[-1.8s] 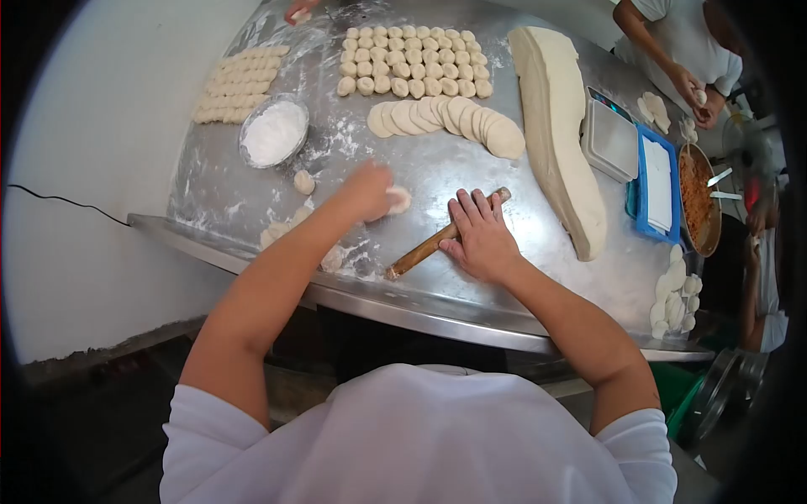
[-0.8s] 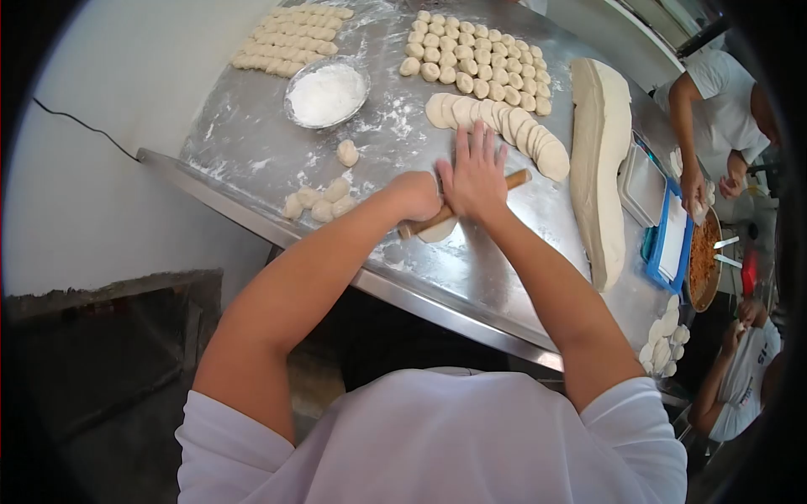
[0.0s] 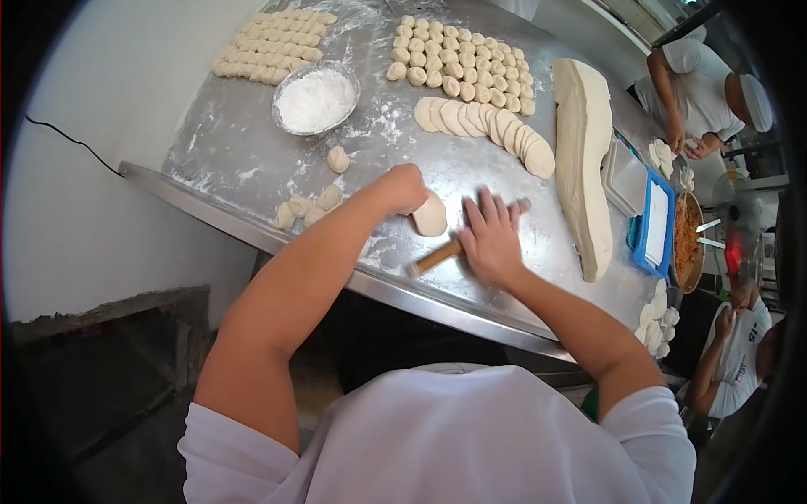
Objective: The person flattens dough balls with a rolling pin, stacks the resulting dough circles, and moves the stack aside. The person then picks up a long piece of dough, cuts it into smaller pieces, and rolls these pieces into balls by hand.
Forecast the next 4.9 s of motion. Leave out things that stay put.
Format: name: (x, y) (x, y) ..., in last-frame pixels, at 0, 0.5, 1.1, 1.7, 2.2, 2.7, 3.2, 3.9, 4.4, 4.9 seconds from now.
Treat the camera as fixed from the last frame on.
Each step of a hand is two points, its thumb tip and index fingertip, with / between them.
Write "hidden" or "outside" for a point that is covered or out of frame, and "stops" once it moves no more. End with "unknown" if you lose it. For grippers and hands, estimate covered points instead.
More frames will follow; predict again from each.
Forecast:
wooden rolling pin: (469, 238) (463, 228) (465, 235) (470, 241) (478, 241) (476, 239) (475, 242) (478, 252) stops
small dough piece: (429, 214) (422, 215) (419, 209) (422, 206) (457, 185) (545, 156) (547, 157) hidden hidden hidden
stack of dough circles: (490, 122) (490, 122) (490, 122) (490, 122) (490, 122) (490, 122) (484, 122) (497, 130) (517, 143) (494, 177)
left hand: (427, 197)/(414, 194) (428, 197)/(409, 198) (415, 198)/(405, 187) (411, 203)/(403, 189) (461, 180)/(457, 171) (529, 137)/(521, 123) (433, 104)/(414, 106) (483, 113)/(472, 114) (527, 128)/(493, 117) (510, 166)/(506, 160)
right hand: (460, 233)/(472, 199) (450, 207)/(466, 177) (452, 231)/(465, 196) (463, 247)/(474, 212) (473, 254)/(479, 218) (472, 251)/(479, 217) (477, 247)/(485, 218) (529, 167)/(553, 147) (543, 147)/(539, 129) (519, 199)/(525, 173)

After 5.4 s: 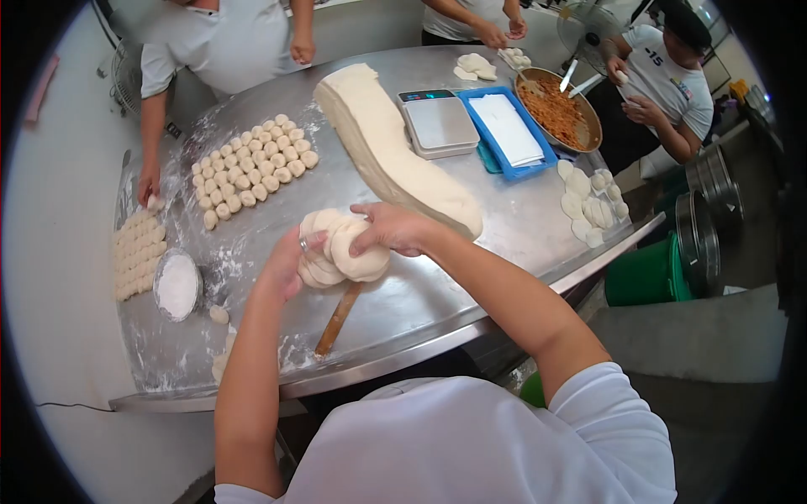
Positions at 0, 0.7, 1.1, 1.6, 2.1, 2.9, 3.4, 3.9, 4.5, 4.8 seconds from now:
wooden rolling pin: (345, 305) (345, 305) (345, 305) (345, 305) (345, 305) (345, 305) (345, 305) (345, 305) (341, 297) (324, 294)
stack of dough circles: (342, 247) (406, 254) (402, 255) (475, 226) (571, 200) stops
small dough piece: (218, 314) (218, 314) (218, 314) (218, 314) (218, 314) (218, 314) (218, 314) (222, 331) (238, 321) (268, 298)
left hand: (324, 234)/(328, 222) (399, 245)/(394, 228) (369, 237)/(380, 233) (371, 240)/(373, 236) (353, 232)/(350, 224) (166, 382)/(176, 378) (165, 374)/(170, 375) (160, 373)/(166, 374) (235, 328)/(227, 323) (267, 298)/(255, 294)
right hand: (351, 249)/(349, 220) (409, 256)/(395, 234) (409, 257)/(393, 239) (488, 221)/(470, 209) (595, 208)/(596, 203) (265, 344)/(271, 337) (246, 367)/(232, 354) (226, 340)/(220, 344) (353, 300)/(338, 296) (334, 301)/(319, 292)

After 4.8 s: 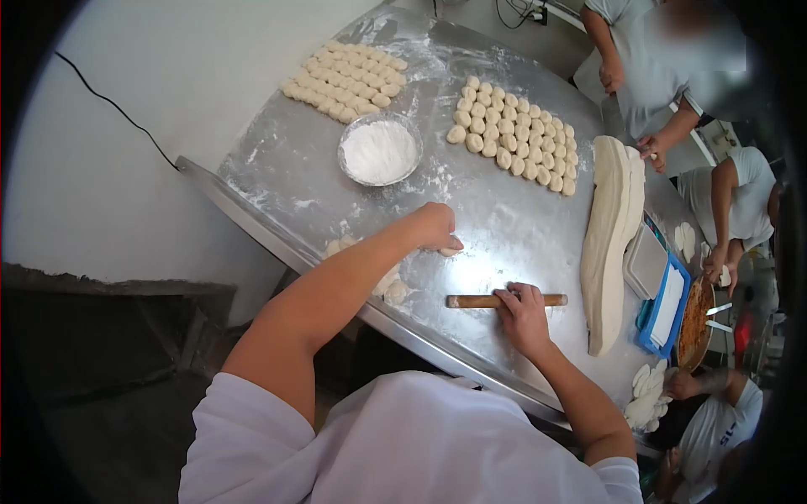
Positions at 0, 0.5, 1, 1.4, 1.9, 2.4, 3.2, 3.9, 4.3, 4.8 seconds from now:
wooden rolling pin: (507, 300) (496, 271) (494, 291) (497, 273) (489, 289) (478, 270) (455, 249) (465, 225) (459, 250) (454, 233)
small dough piece: (449, 247) (459, 250) (463, 255) (467, 259) (450, 252) (449, 253) (417, 242) (415, 223) (414, 212) (416, 208)
left hand: (456, 251)/(446, 235) (457, 255)/(447, 241) (493, 249)/(473, 247) (474, 250)/(460, 245) (455, 239)/(446, 238) (458, 238)/(452, 231) (411, 234)/(406, 232) (421, 219)/(419, 214) (419, 203)/(415, 200) (420, 196)/(424, 189)
right hand: (501, 308)/(499, 291) (487, 248)/(509, 223) (483, 290)/(499, 263) (488, 252)/(511, 225) (481, 291)/(494, 266) (478, 255)/(495, 230) (447, 234)/(460, 208) (453, 198)/(474, 179) (458, 251)/(469, 226) (446, 218)/(462, 189)

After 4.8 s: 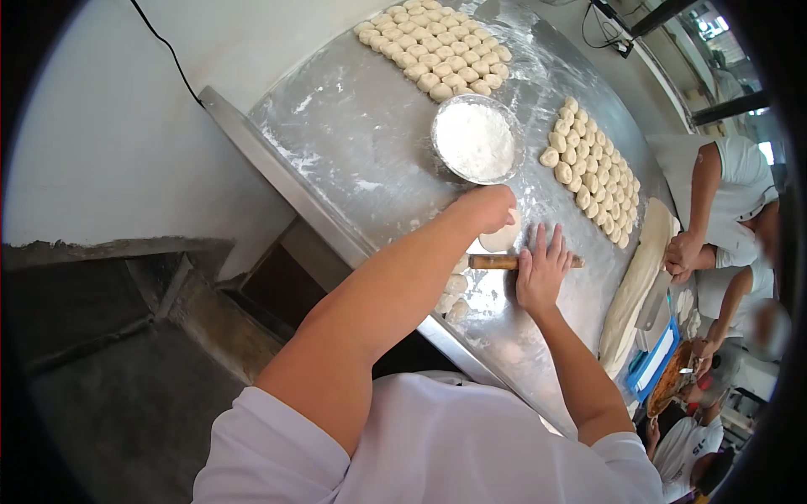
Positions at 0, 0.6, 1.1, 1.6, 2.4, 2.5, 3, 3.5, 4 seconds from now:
wooden rolling pin: (526, 262) (529, 265) (527, 266) (528, 274) (530, 285) (530, 287) (532, 250) (533, 261) (537, 260)
small dough piece: (501, 229) (502, 228) (509, 229) (531, 203) stops
small dough piece: hidden hidden (457, 263) (458, 271) (490, 250) (492, 245) (501, 261) (505, 265) (505, 256)
left hand: (506, 215)/(507, 207) (500, 215)/(500, 206) (515, 215)/(508, 206) (464, 280)/(455, 258) (524, 236)/(510, 221) (496, 241)/(492, 225) (508, 254)/(500, 241) (520, 249)/(508, 244) (517, 243)/(510, 235)
right hand: (523, 246)/(546, 220) (534, 269)/(546, 243) (530, 273)/(542, 247) unknown

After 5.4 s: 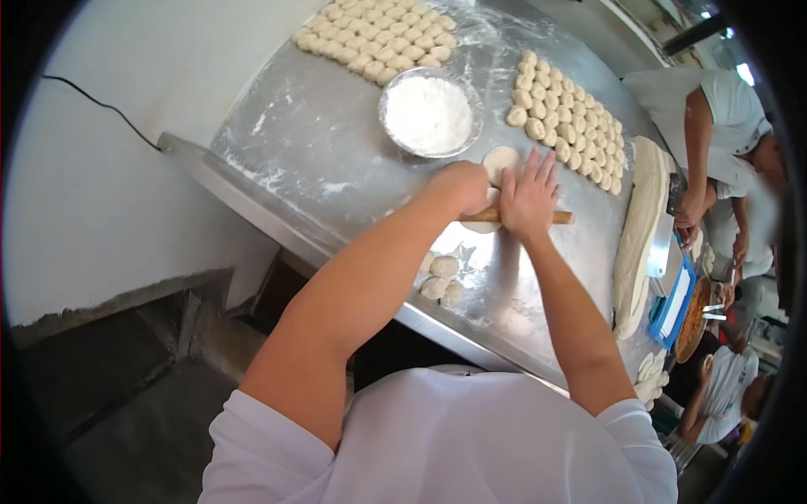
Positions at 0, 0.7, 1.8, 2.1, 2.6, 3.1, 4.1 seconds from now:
wooden rolling pin: (516, 215) (509, 250) (505, 218) (511, 251) (513, 249) (517, 246) (515, 242)
small dough piece: (483, 217) (477, 215) (467, 217) (500, 176) (504, 168) stops
small dough piece: hidden hidden hidden hidden hidden (402, 244) (414, 198)
metal bowl of flour: (430, 113) (430, 113) (430, 113) (430, 113) (430, 113) (426, 112) (352, 121)
left hand: (484, 204)/(467, 194) (472, 217)/(458, 213) (476, 207)/(462, 193) (499, 165)/(492, 165) (483, 178)/(466, 166) (424, 164)/(427, 160) (407, 211)/(411, 193)
right hand: (508, 182)/(534, 160) (506, 246)/(523, 218) (504, 179)/(531, 159) (511, 255)/(532, 227) (511, 248)/(532, 222) (516, 245)/(535, 223) (517, 237)/(530, 214)

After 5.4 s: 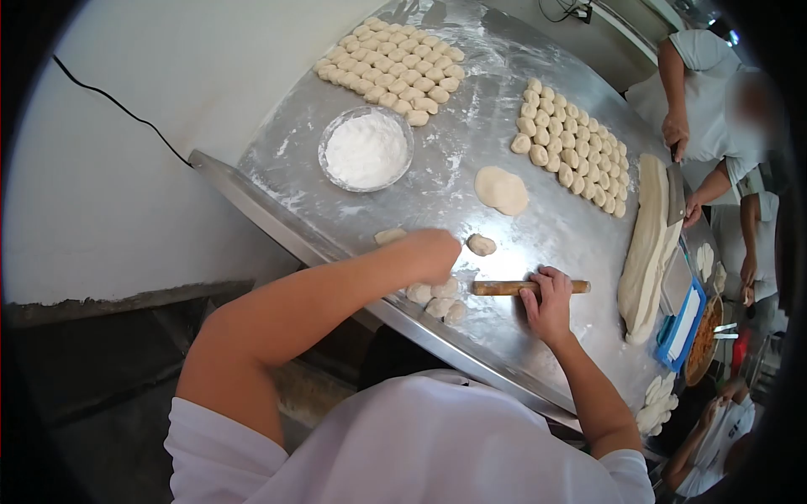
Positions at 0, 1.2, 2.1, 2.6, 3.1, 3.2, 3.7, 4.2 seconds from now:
wooden rolling pin: (531, 287) (533, 250) (530, 261) (529, 259) (526, 255) (523, 260) (519, 255) (515, 257)
small dough piece: (480, 244) (498, 262) (502, 265) (498, 265) (498, 262) (495, 258) (492, 247) (487, 241)
left hand: (443, 277)/(438, 266) (509, 249)/(496, 240) (498, 249)/(492, 247) (488, 248)/(486, 241) (495, 245)/(489, 238) (496, 243)/(488, 237) (492, 243)/(484, 231) (490, 234)/(484, 220)
right hand: (526, 291)/(534, 277) (533, 210)/(560, 193) (528, 232)/(553, 213) (527, 228)/(546, 210) (524, 219)/(545, 202) (526, 229)/(546, 210) (518, 218)/(544, 201) (515, 225)/(535, 203)

